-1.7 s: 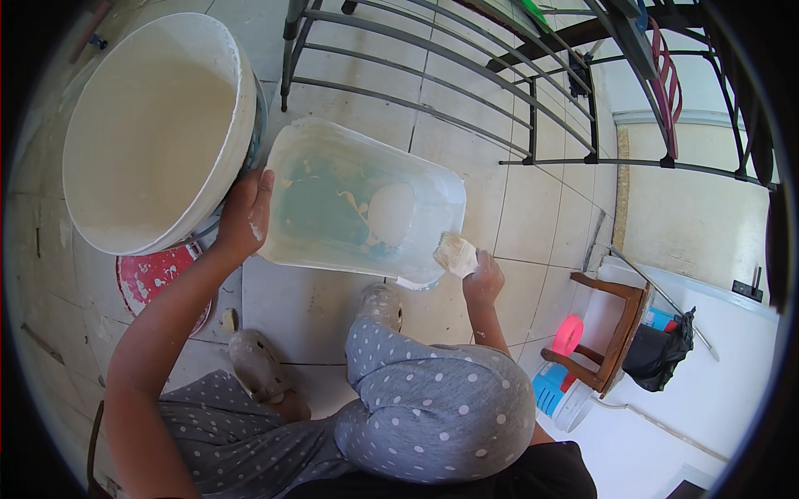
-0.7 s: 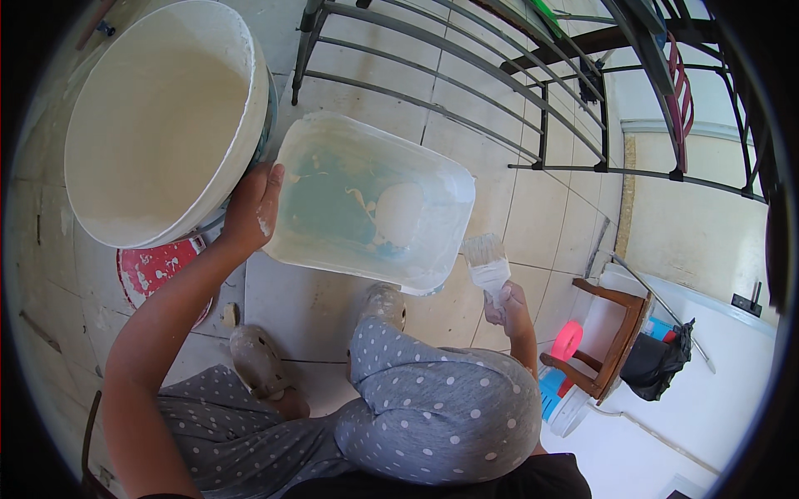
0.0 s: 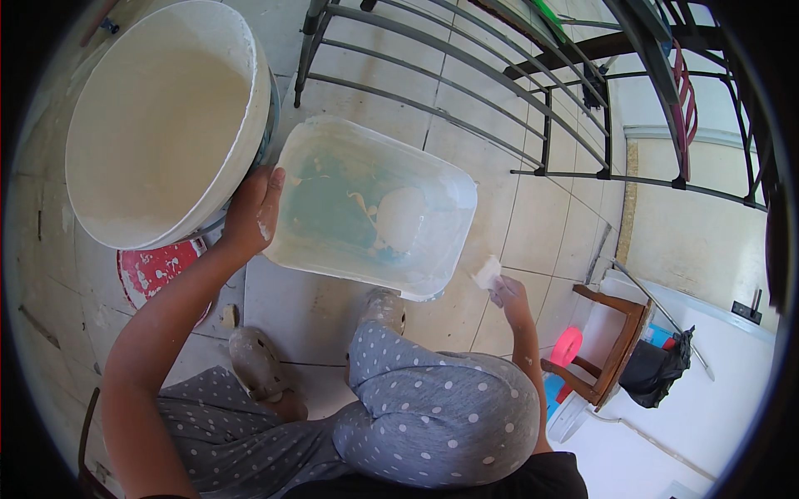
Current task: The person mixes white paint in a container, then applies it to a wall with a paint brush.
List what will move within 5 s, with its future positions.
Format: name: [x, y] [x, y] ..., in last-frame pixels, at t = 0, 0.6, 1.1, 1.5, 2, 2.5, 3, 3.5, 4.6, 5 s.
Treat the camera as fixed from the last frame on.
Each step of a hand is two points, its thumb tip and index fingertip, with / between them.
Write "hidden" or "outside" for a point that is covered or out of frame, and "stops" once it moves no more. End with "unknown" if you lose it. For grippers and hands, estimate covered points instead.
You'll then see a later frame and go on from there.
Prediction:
paint brush: [487, 273] [480, 240] [498, 245] [507, 235] [481, 208] [518, 222] [495, 216] [519, 220] [491, 210] [491, 216]
right hand: [491, 277]/[491, 295] [488, 237]/[493, 256] [501, 256]/[497, 261] [504, 231]/[506, 239] [475, 204]/[481, 197] [502, 227]/[507, 229] [491, 226]/[501, 216] [510, 254]/[510, 238] [498, 225]/[499, 215] [501, 234]/[501, 224]

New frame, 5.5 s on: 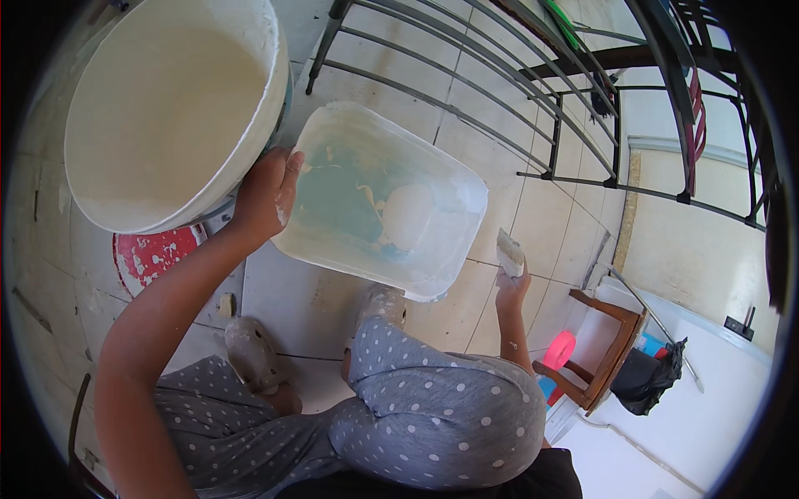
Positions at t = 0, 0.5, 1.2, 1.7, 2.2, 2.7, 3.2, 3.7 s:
paint brush: [511, 256] [489, 256] [500, 264] [487, 262] [490, 275] [467, 280] [491, 283] [462, 295]
right hand: [503, 274]/[507, 249] [491, 269]/[484, 247] [506, 284]/[503, 259] [500, 275]/[496, 259] [496, 293]/[501, 272] [476, 290]/[479, 289] [481, 305]/[489, 305] [462, 313]/[473, 306]

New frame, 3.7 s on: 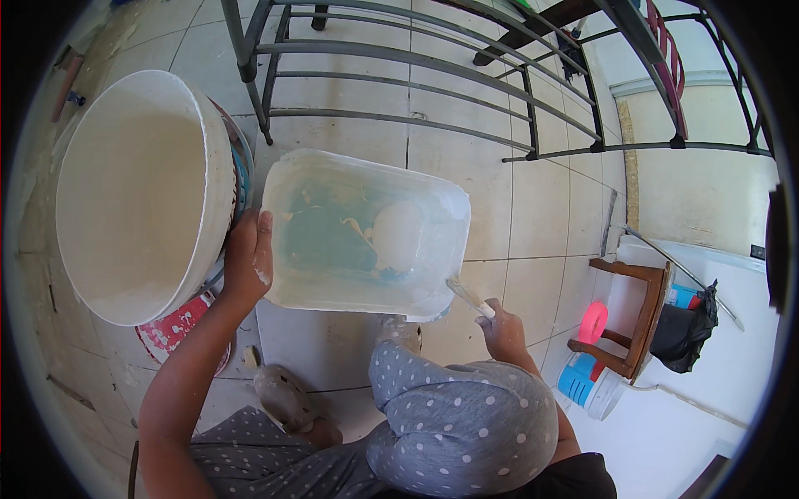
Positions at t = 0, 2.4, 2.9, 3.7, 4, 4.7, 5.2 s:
paint-stained rectangular plastic tub: [366, 236] [379, 230] [298, 316] [188, 393] [160, 426] hidden hidden
paint brush: [473, 299] [541, 206] [477, 208] [268, 228] [145, 310] hidden hidden
left hand: [266, 212]/[269, 222] [297, 241]/[302, 234] [238, 338]/[234, 318] [175, 444]/[183, 429] [197, 492]/[205, 481] unknown
right hand: [477, 318]/[486, 308] [550, 221]/[561, 210] [503, 213]/[509, 189] [290, 241]/[299, 224] [160, 347]/[201, 332] unknown

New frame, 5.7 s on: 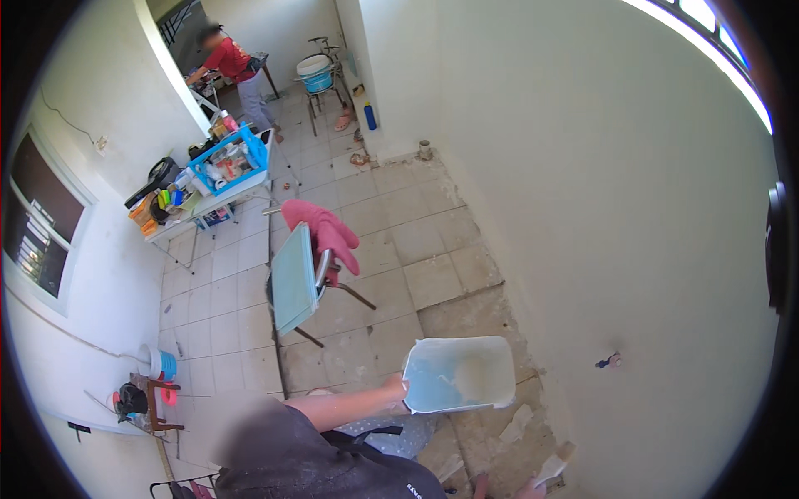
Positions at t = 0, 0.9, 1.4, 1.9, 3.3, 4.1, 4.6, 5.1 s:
paint-stained rectangular plastic tub: [459, 373] [511, 389] [535, 386] [546, 379] [531, 385] [423, 378] [341, 423] [356, 462]
paint brush: [551, 467] [610, 362] [611, 365] [604, 367] [609, 367] [477, 397] [390, 400] [353, 420]
left hand: [409, 380]/[409, 381] [481, 388]/[484, 378] [506, 389]/[510, 382] [516, 386]/[520, 378] [498, 394]/[499, 384] [403, 413]/[400, 405] [351, 458]/[342, 457] [381, 485]/[377, 486]
right hand: [518, 465]/[524, 468] [616, 380]/[627, 363] [621, 378]/[624, 365] [616, 379]/[626, 368] [624, 378]/[634, 363] [584, 389]/[593, 379] [401, 404]/[404, 407] [361, 416]/[358, 414]

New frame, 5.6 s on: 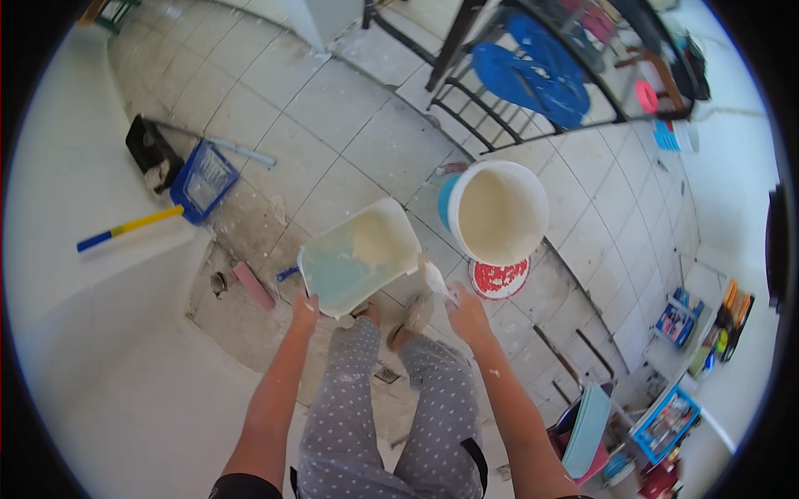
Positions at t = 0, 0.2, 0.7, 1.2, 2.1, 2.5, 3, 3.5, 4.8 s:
paint-stained rectangular plastic tub: [360, 257] [349, 223] [333, 184] [334, 178] [333, 173] [335, 173] [340, 174] stops
paint brush: [436, 281] [399, 215] [345, 167] [342, 165] [355, 155] [362, 180] [370, 179] [385, 177] [372, 168]
left hand: [314, 299]/[313, 280] [312, 258]/[312, 248] [298, 206]/[298, 202] [293, 187]/[292, 184] [289, 180]/[288, 179] [300, 181]/[300, 186] [308, 180]/[307, 184] [310, 182]/[310, 186] [313, 187]/[314, 192]
right hand: [448, 301]/[451, 288] [411, 228]/[412, 223] [354, 168]/[354, 166] [357, 166]/[356, 164] [368, 160]/[365, 155] [366, 171]/[366, 168] [371, 170]/[374, 165] [388, 168]/[396, 166] [375, 163]/[381, 160]

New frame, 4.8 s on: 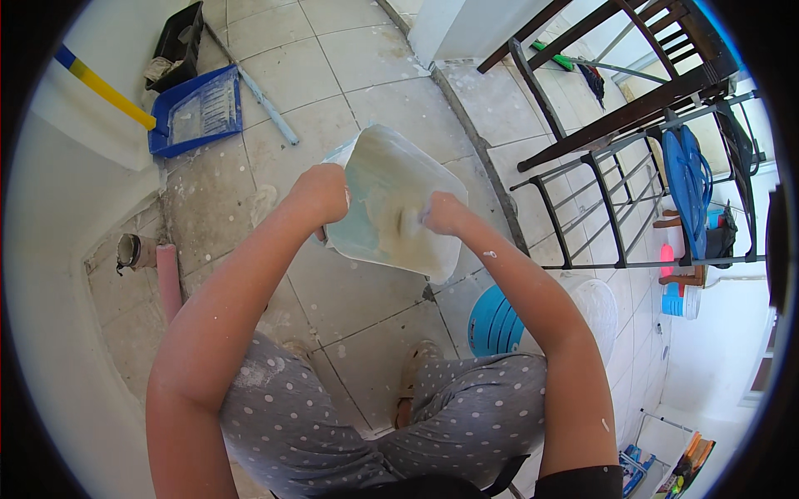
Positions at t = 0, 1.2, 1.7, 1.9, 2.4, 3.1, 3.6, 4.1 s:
paint-stained rectangular plastic tub: [392, 203] [389, 204] [386, 203] [391, 205] [399, 204] [395, 205] [418, 206] [420, 202]
paint brush: [416, 221] [419, 221] [414, 240] [403, 207] [424, 194] [416, 220] [433, 227] [451, 249]
left hand: [341, 193]/[334, 202] [330, 188]/[322, 200] [323, 187]/[311, 193] [327, 186]/[317, 183] [340, 188]/[327, 167] [332, 188]/[326, 168] [363, 197]/[359, 159] [370, 181]/[360, 159]
right hand: [425, 217]/[431, 218] [429, 219]/[429, 216] [427, 235]/[426, 230] [419, 223]/[418, 218] [432, 210]/[430, 207] [440, 215]/[436, 211] [445, 226]/[444, 220] [463, 239]/[474, 242]

